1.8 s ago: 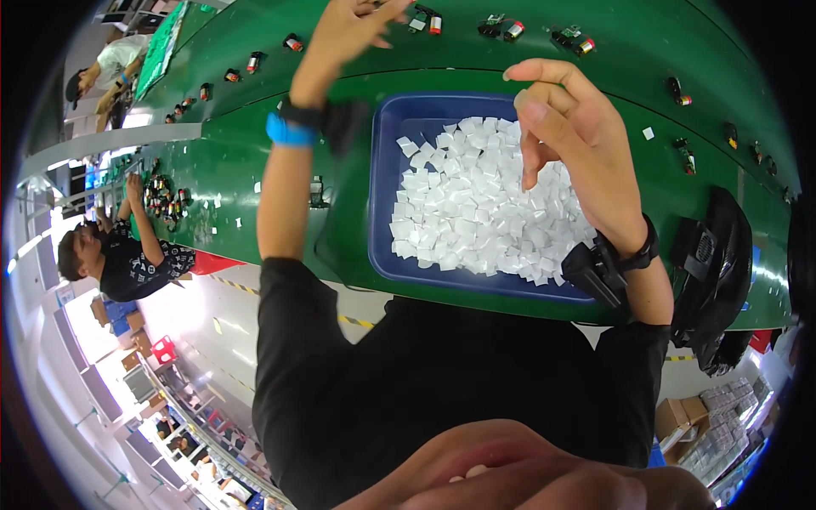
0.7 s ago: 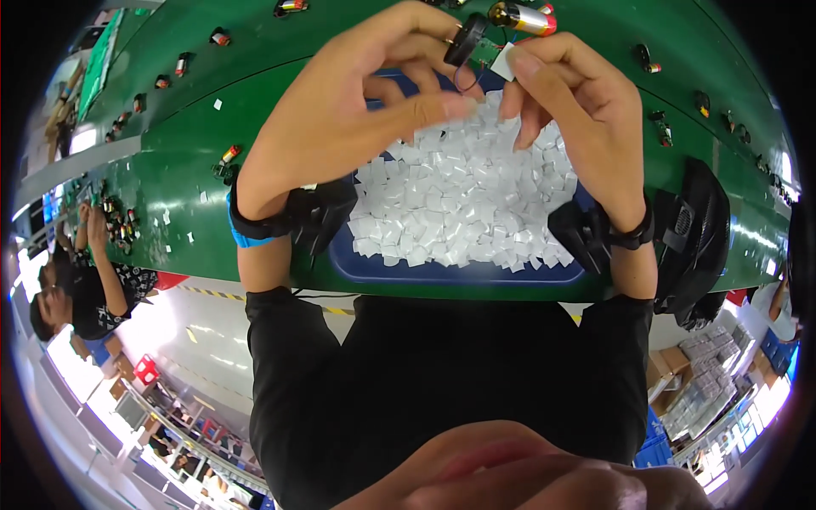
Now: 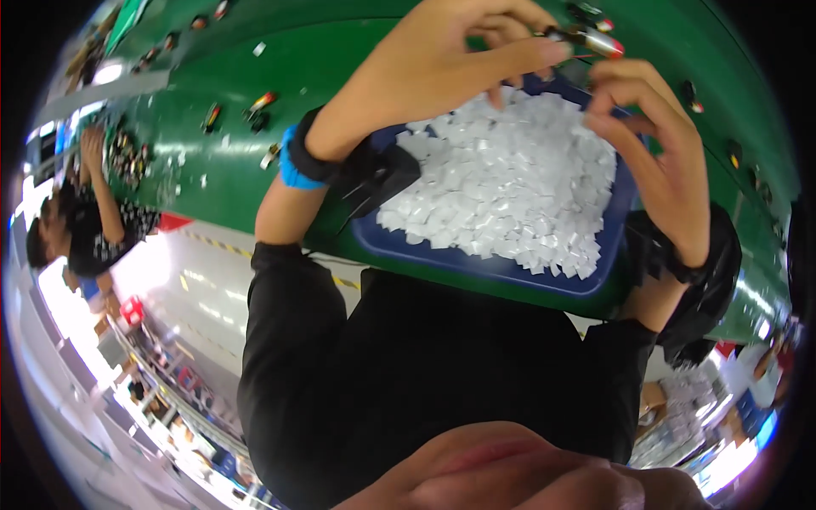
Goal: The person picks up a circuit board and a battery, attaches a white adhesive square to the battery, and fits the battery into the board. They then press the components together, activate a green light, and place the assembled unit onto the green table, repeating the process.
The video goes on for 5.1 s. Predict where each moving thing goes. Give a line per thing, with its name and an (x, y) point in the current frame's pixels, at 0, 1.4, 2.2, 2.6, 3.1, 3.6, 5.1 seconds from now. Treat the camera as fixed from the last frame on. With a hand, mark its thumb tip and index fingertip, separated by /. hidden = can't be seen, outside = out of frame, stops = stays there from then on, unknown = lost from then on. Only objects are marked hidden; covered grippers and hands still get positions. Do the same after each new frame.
circuit board with battery: (587, 45) (580, 64) (583, 65) (563, 88) outside outside outside
circuit board with battery: outside outside outside outside outside (541, 52) (599, 93)
left hand: (585, 56)/(574, 50) (568, 93)/(573, 47) (583, 90)/(586, 46) (574, 101)/(556, 103) outside (507, 41)/(504, 16) (549, 91)/(559, 65)
right hand: (610, 119)/(605, 97) (634, 113)/(661, 89) (607, 96)/(614, 64) (569, 121)/(582, 81) (548, 185)/(557, 135) (571, 103)/(588, 75) (599, 104)/(620, 78)

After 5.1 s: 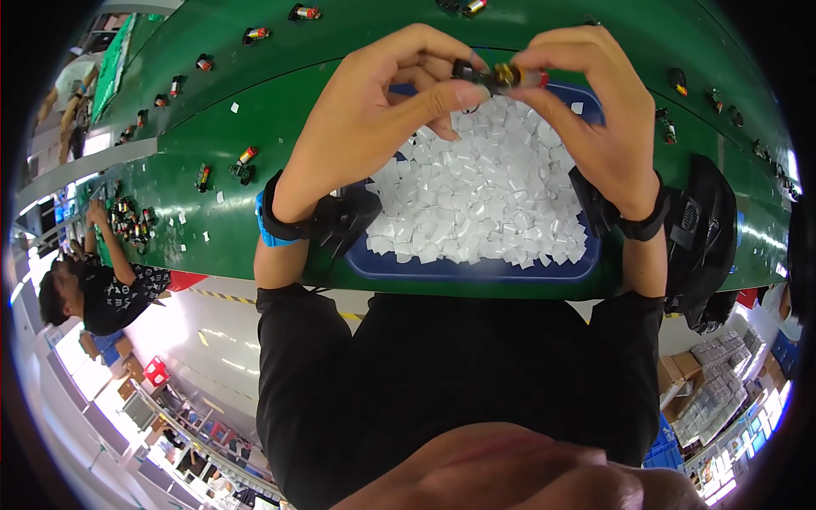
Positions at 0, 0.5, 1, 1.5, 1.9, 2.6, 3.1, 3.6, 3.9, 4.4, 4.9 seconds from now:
circuit board with battery: (500, 78) (479, 85) (502, 61) (502, 73) (487, 65) (401, 13) outside stops
circuit board with battery: (464, 5) (464, 5) (464, 5) (464, 5) (464, 5) outside (503, 46) (495, 40) (495, 56) (507, 65) (497, 96)
left hand: (471, 91)/(478, 65) (487, 103)/(497, 72) (485, 82)/(484, 26) (489, 93)/(489, 35) (485, 85)/(474, 39) outside (485, 59)/(488, 30) (479, 84)/(474, 63) (490, 93)/(482, 64) (483, 94)/(487, 70) (465, 59)/(492, 57)
right hand: (522, 87)/(528, 56) (524, 91)/(521, 75) (526, 90)/(535, 61) (524, 87)/(505, 53) (511, 78)/(485, 59) (482, 111)/(471, 91) (530, 64)/(526, 46) (530, 87)/(529, 56) (528, 92)/(524, 70) (526, 82)/(520, 51) (519, 118)/(517, 94)

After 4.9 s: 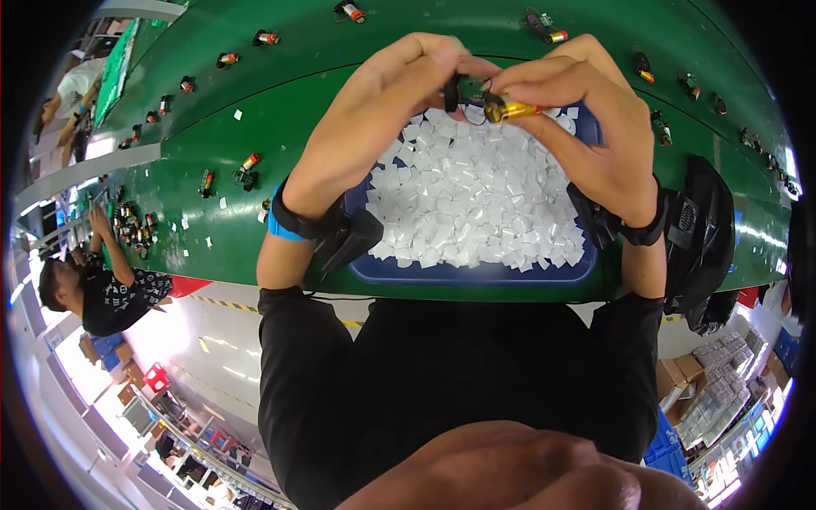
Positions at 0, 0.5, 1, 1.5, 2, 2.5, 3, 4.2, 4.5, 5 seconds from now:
circuit board with battery: (491, 99) (486, 86) (482, 67) (499, 79) (470, 50) (368, 34) (306, 34) stops
circuit board with battery: (546, 27) (546, 27) (546, 27) (546, 27) (546, 27) (546, 27) (523, 26) (451, 57) (482, 80) (520, 103)
left hand: (461, 65)/(487, 63) (487, 120)/(484, 74) (491, 95)/(478, 38) (480, 90)/(486, 51) (484, 57)/(474, 41) (499, 0)/(461, 3) (503, 18)/(485, 13) (471, 75)/(473, 63) (468, 76)/(474, 52) (473, 94)/(482, 66)
right hand: (513, 121)/(510, 97) (522, 91)/(513, 86) (526, 95)/(543, 46) (538, 85)/(550, 45) (520, 81)/(518, 43) (645, 31)/(661, 26) (590, 30)/(588, 5) (537, 72)/(537, 45) (543, 62)/(539, 32) (523, 93)/(511, 46)

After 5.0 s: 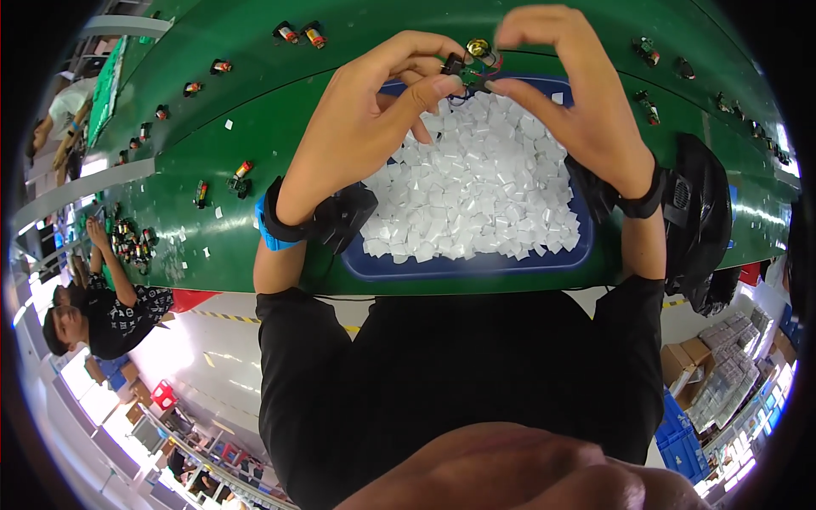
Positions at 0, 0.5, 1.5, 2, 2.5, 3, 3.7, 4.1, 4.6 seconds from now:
circuit board with battery: (474, 65) (488, 81) (460, 71) (482, 52) (465, 55) (376, 41) (311, 40) stops
circuit board with battery: (201, 194) (201, 194) (201, 194) (201, 194) (201, 194) (201, 194) (201, 173) (474, 71) (481, 69)
left hand: (455, 87)/(462, 60) (453, 81)/(453, 59) (466, 101)/(464, 58) (465, 83)/(447, 22) (461, 78)/(457, 43) (354, 13)/(333, 1) (210, 175)/(192, 165) (455, 85)/(452, 7) (479, 99)/(475, 45)
right hand: (505, 82)/(488, 36) (492, 112)/(488, 75) (507, 86)/(499, 64) (495, 78)/(486, 52) (488, 79)/(476, 67) (491, 85)/(481, 63) (480, 89)/(470, 61) (502, 99)/(492, 49) (515, 89)/(519, 58)

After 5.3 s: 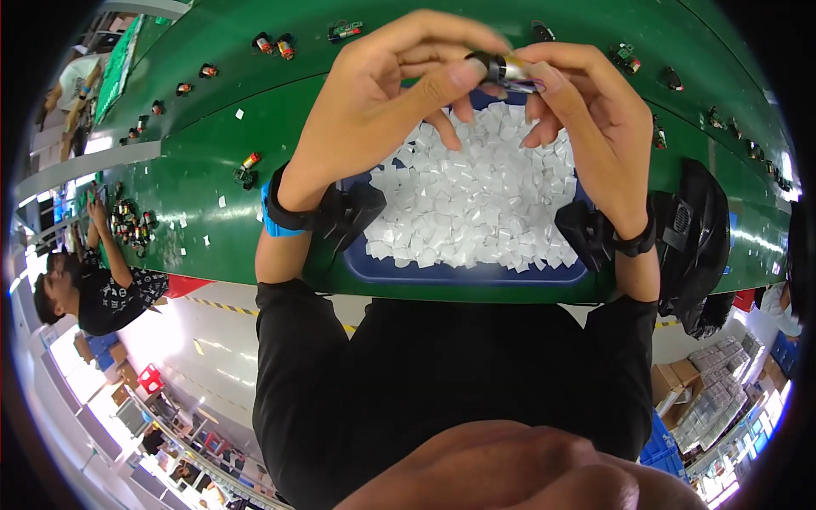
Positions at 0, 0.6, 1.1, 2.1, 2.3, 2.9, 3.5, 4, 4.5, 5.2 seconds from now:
circuit board with battery: (507, 71) (495, 79) (487, 87) (489, 94) (492, 79) hidden hidden hidden (319, 41) (319, 41)
circuit board with battery: (247, 170) (247, 170) (247, 170) (247, 170) (247, 170) (248, 170) (249, 170) (272, 126) (481, 88) (470, 78)
left hand: (457, 40)/(483, 36) (452, 61)/(449, 79) (429, 46)/(435, 84) (432, 68)/(433, 81) (463, 43)/(453, 60) (356, 18)/(353, 1) (250, 175)/(244, 161) (278, 129)/(264, 124) (462, 102)/(468, 102) (472, 102)/(457, 81)
right hand: (537, 85)/(524, 48) (502, 109)/(502, 61) (496, 122)/(496, 75) (495, 117)/(505, 77) (505, 100)/(512, 62) (504, 87)/(502, 29) (508, 96)/(493, 55) (479, 138)/(464, 97) (505, 76)/(480, 66) (498, 100)/(500, 86)

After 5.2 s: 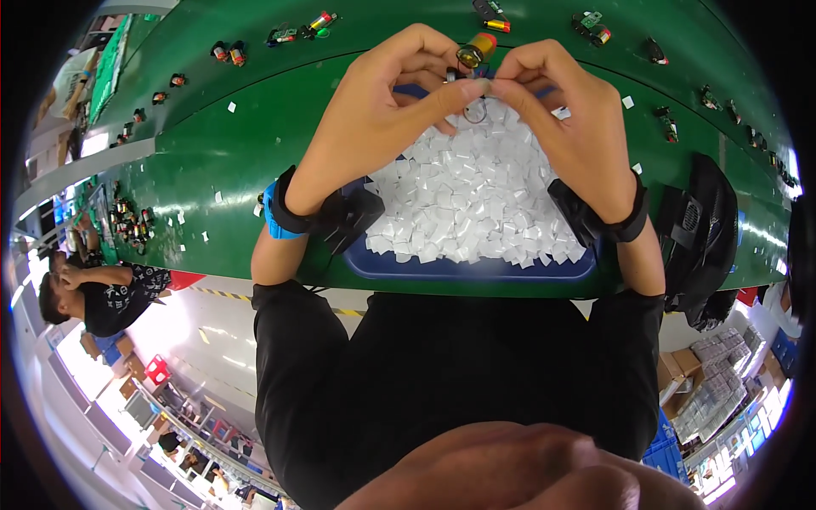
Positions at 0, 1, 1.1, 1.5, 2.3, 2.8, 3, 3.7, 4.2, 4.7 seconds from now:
circuit board with battery: (473, 66) (492, 96) (494, 101) (458, 83) (502, 62) (502, 80) (504, 80) (360, 12) (321, 29) hidden
circuit board with battery: (270, 199) (270, 199) (270, 199) (270, 199) (270, 199) (270, 199) (270, 199) (270, 199) (270, 199) (368, 139)
left hand: (475, 93)/(458, 68) (476, 104)/(485, 82) (478, 92)/(496, 72) (475, 97)/(488, 67) (476, 88)/(469, 31) (477, 90)/(477, 41) (481, 90)/(485, 44) (385, 0)/outside (262, 188)/(249, 164) (360, 137)/(362, 105)
right hand: (503, 89)/(506, 74) (518, 111)/(512, 75) (517, 116)/(512, 81) (512, 96)/(504, 80) (508, 94)/(507, 60) (512, 91)/(491, 66) (517, 83)/(490, 71) (493, 134)/(466, 107) (491, 148)/(480, 132) (478, 124)/(463, 95)

